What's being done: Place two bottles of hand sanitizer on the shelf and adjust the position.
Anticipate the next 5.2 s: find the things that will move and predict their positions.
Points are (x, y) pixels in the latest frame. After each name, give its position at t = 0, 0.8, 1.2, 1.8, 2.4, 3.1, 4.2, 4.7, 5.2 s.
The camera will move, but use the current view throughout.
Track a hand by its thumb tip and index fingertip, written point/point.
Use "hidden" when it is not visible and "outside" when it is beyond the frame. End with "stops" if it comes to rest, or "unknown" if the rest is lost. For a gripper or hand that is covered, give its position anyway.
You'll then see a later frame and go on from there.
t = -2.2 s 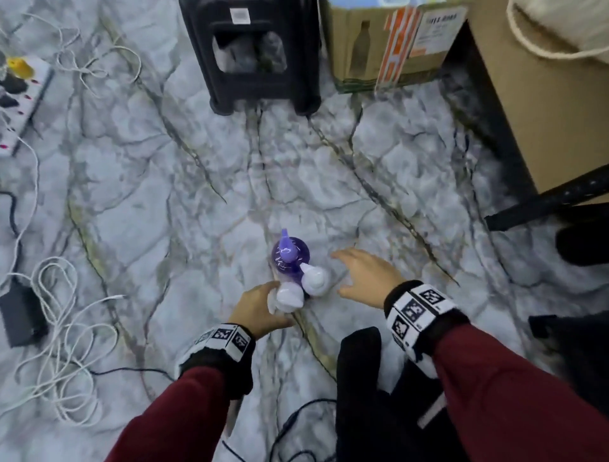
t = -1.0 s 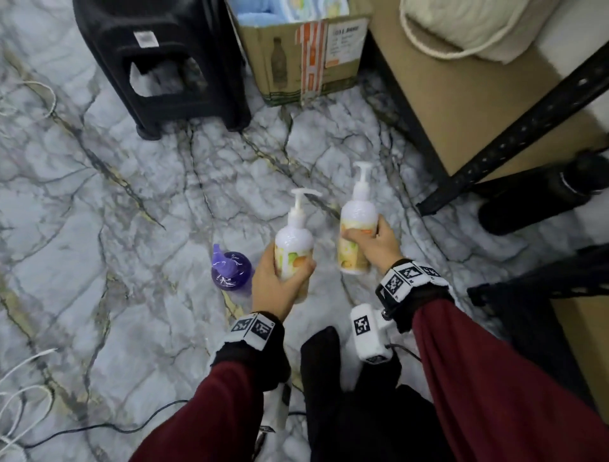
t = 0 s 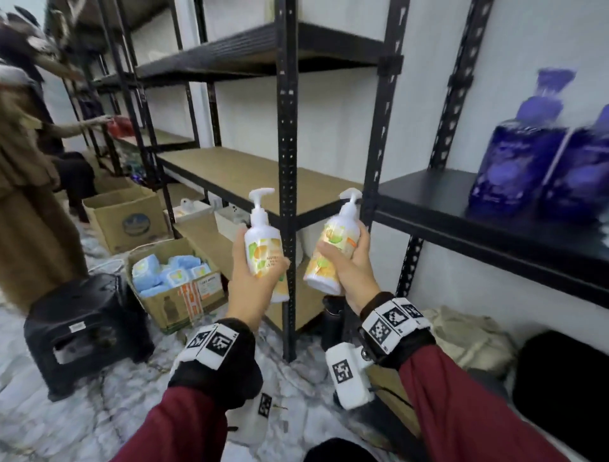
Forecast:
white pump bottle with orange label: (265, 257) outside outside outside outside outside outside outside outside
white pump bottle with orange label: (333, 251) outside hidden hidden hidden hidden hidden hidden hidden
left hand: (290, 258)/(248, 221) outside outside unknown
right hand: (321, 246)/(349, 219) outside unknown

